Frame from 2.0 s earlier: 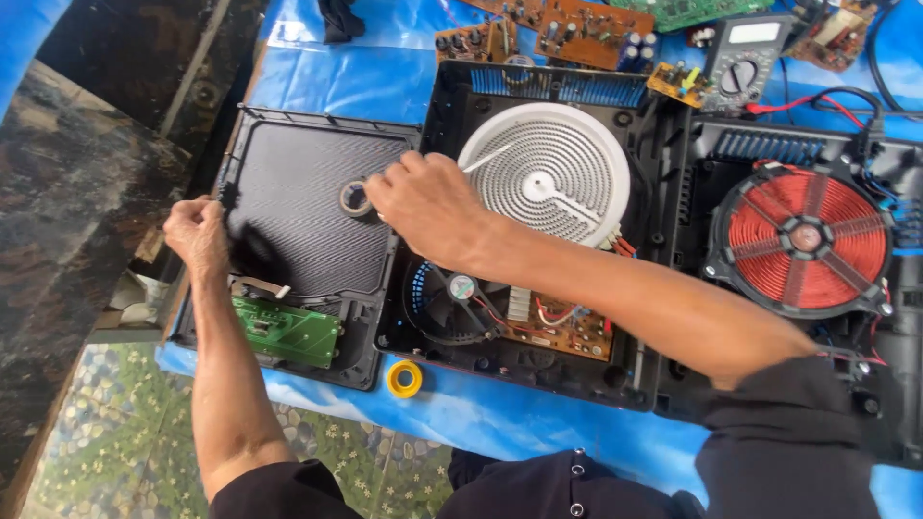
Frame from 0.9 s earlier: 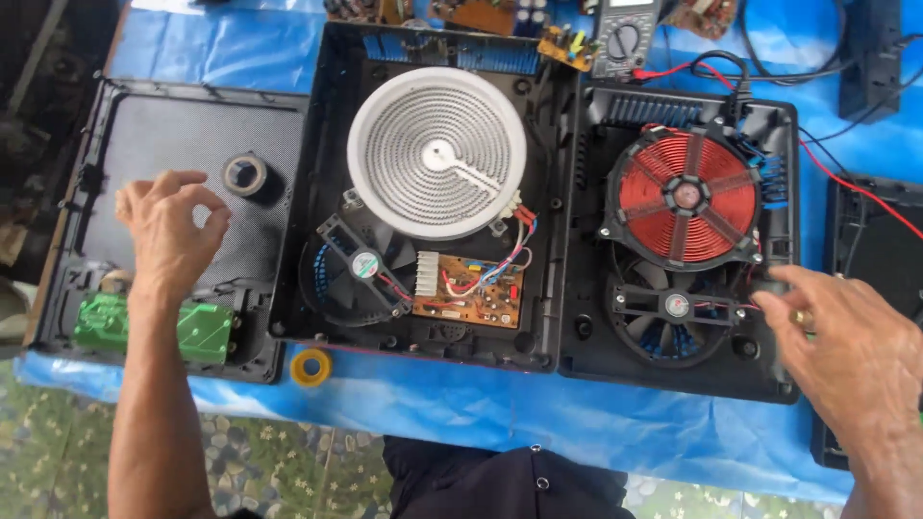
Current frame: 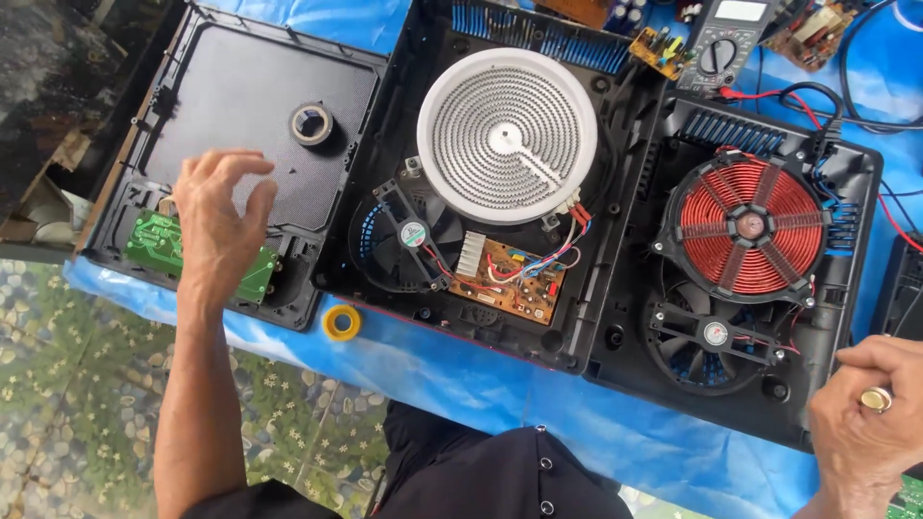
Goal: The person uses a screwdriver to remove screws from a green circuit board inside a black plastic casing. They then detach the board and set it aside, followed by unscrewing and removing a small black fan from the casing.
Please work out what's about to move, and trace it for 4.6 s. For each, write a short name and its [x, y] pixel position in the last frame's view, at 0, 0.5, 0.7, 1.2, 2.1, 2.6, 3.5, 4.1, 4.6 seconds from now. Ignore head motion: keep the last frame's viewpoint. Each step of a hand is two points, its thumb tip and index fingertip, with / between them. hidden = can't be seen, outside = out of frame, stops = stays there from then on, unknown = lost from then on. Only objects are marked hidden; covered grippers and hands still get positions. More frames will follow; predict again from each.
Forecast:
clear tester screwdriver with brass cap: [873, 398] [915, 434] outside outside [719, 346] [787, 322] [650, 335] [495, 308] [485, 306]
left hand: [269, 183]/[270, 167] [487, 313]/[482, 283] [587, 363]/[586, 336] [585, 366]/[606, 375] [600, 364]/[601, 376] [147, 358]/[8, 352] [341, 319]/[335, 226] [413, 293]/[435, 285] [414, 293]/[433, 288]
right hand: [887, 353]/[853, 358] [898, 359]/[905, 361] outside outside [720, 347]/[720, 337] [818, 348]/[813, 322] [652, 352]/[676, 333] [502, 316]/[496, 297] [486, 321]/[487, 301]

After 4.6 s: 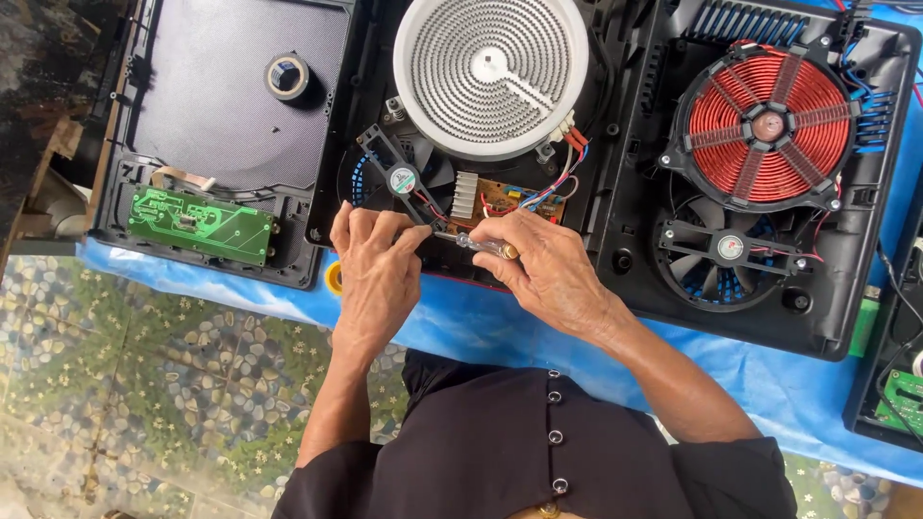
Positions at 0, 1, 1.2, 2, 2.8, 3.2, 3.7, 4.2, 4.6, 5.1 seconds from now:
clear tester screwdriver with brass cap: [473, 242] [437, 214] [454, 112] [370, 106] [346, 118] [320, 99] hidden hidden hidden hidden
left hand: [404, 240]/[423, 233] [434, 245]/[431, 232] [349, 180]/[333, 146] [353, 153]/[356, 146] [359, 146]/[350, 152] [349, 140]/[343, 156] [351, 140]/[343, 148] [348, 133]/[334, 152] [358, 139]/[344, 149] [393, 105]/[373, 113]
right hand: [476, 258]/[475, 238] [420, 226]/[432, 209] [434, 124]/[436, 110] [361, 118]/[361, 99] [330, 129]/[348, 112] [306, 114]/[319, 87] [269, 137]/[285, 116] [279, 100]/[282, 72] [309, 86]/[275, 60] [291, 92]/[289, 84]

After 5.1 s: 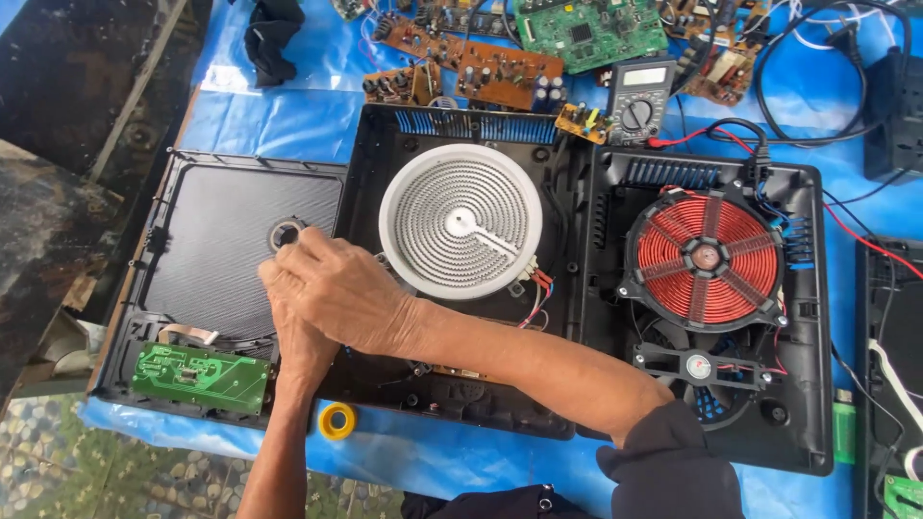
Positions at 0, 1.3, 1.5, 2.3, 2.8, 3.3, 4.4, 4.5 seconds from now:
clear tester screwdriver with brass cap: hidden hidden hidden hidden hidden hidden [783, 337] [854, 344]
left hand: [375, 263]/[357, 272] [346, 325]/[331, 324] [343, 325]/[330, 323] [353, 284]/[335, 275] [350, 282]/[332, 270] [353, 286]/[333, 273] [350, 286]/[344, 293] [349, 285]/[344, 292]
right hand: [283, 281]/[281, 274] [306, 268]/[306, 258] [294, 278]/[290, 273] [303, 277]/[303, 261] [302, 285]/[299, 277] [299, 292]/[297, 285] [770, 328]/[760, 334] [827, 335]/[832, 329]

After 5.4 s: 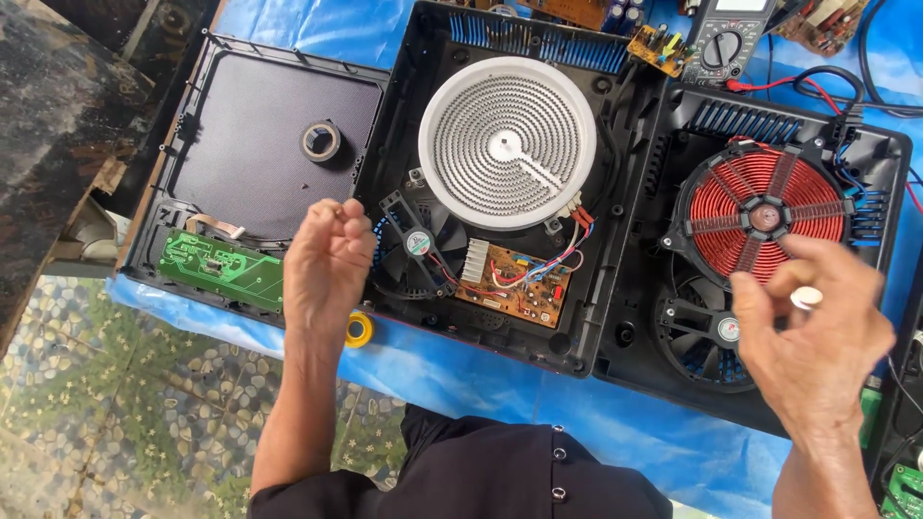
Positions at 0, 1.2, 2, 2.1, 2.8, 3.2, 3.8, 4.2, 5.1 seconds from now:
clear tester screwdriver with brass cap: [803, 298] [443, 256] [442, 276] [441, 274] [432, 292] [431, 304] [409, 297] hidden hidden
left hand: [333, 210]/[327, 210] [433, 285]/[409, 301] [423, 300]/[407, 321] [423, 300]/[409, 321] [423, 304]/[405, 322] [425, 304]/[411, 317] [419, 302]/[415, 308] [431, 300]/[424, 306] [431, 309]/[422, 313]
right hand: [745, 268]/[800, 244] [417, 269]/[424, 262] [419, 290]/[427, 281] [419, 288]/[428, 282] [409, 307]/[422, 296] [406, 316]/[427, 304] [394, 311]/[404, 289] [387, 297]/[377, 293] [345, 290]/[340, 315]

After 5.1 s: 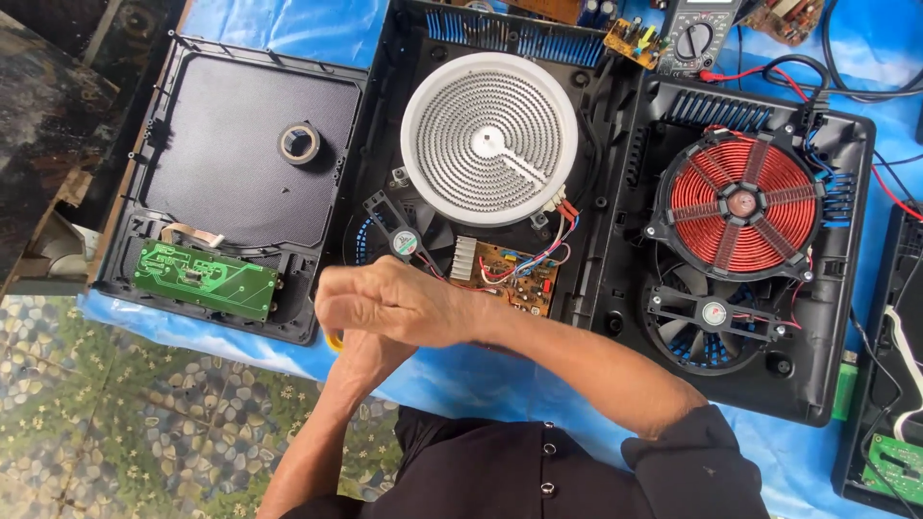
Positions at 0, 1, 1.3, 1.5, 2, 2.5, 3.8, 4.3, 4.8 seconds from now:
left hand: [415, 314]/[406, 319] [410, 312]/[398, 298] [412, 310]/[398, 298] [415, 308]/[398, 307] [412, 303]/[398, 295] [409, 310]/[401, 298] [407, 315]/[403, 297] [409, 307]/[408, 298] [400, 269]/[390, 279]
right hand: [324, 301]/[320, 327] [389, 305]/[378, 290] [389, 298]/[368, 292] [385, 293]/[387, 270] [396, 292]/[407, 291] [389, 302]/[400, 310] [397, 304]/[406, 305] [405, 302]/[402, 299] [546, 278]/[536, 266]

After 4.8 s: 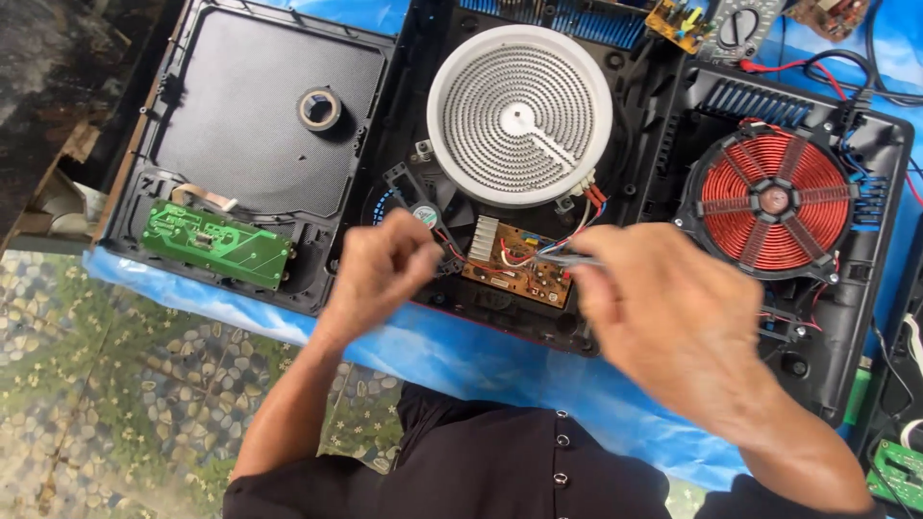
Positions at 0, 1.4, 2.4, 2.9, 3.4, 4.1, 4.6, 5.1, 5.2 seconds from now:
clear tester screwdriver with brass cap: [555, 259] [763, 350] [757, 347] [790, 359] outside [840, 345] [634, 318] [716, 320] [728, 322]
left hand: [428, 243]/[419, 253] [229, 131]/[255, 117] [253, 126]/[275, 125] [295, 152]/[297, 147] [478, 194]/[475, 176] [601, 290]/[601, 271] [434, 258]/[440, 245] [386, 231]/[393, 211] [398, 227]/[404, 206]
right hand: [590, 261]/[582, 247] [829, 348]/[835, 321] [812, 344]/[817, 317] [840, 360]/[890, 335] outside [860, 363]/[874, 343] [645, 337]/[644, 317] [722, 346]/[730, 318] [735, 344]/[743, 319]

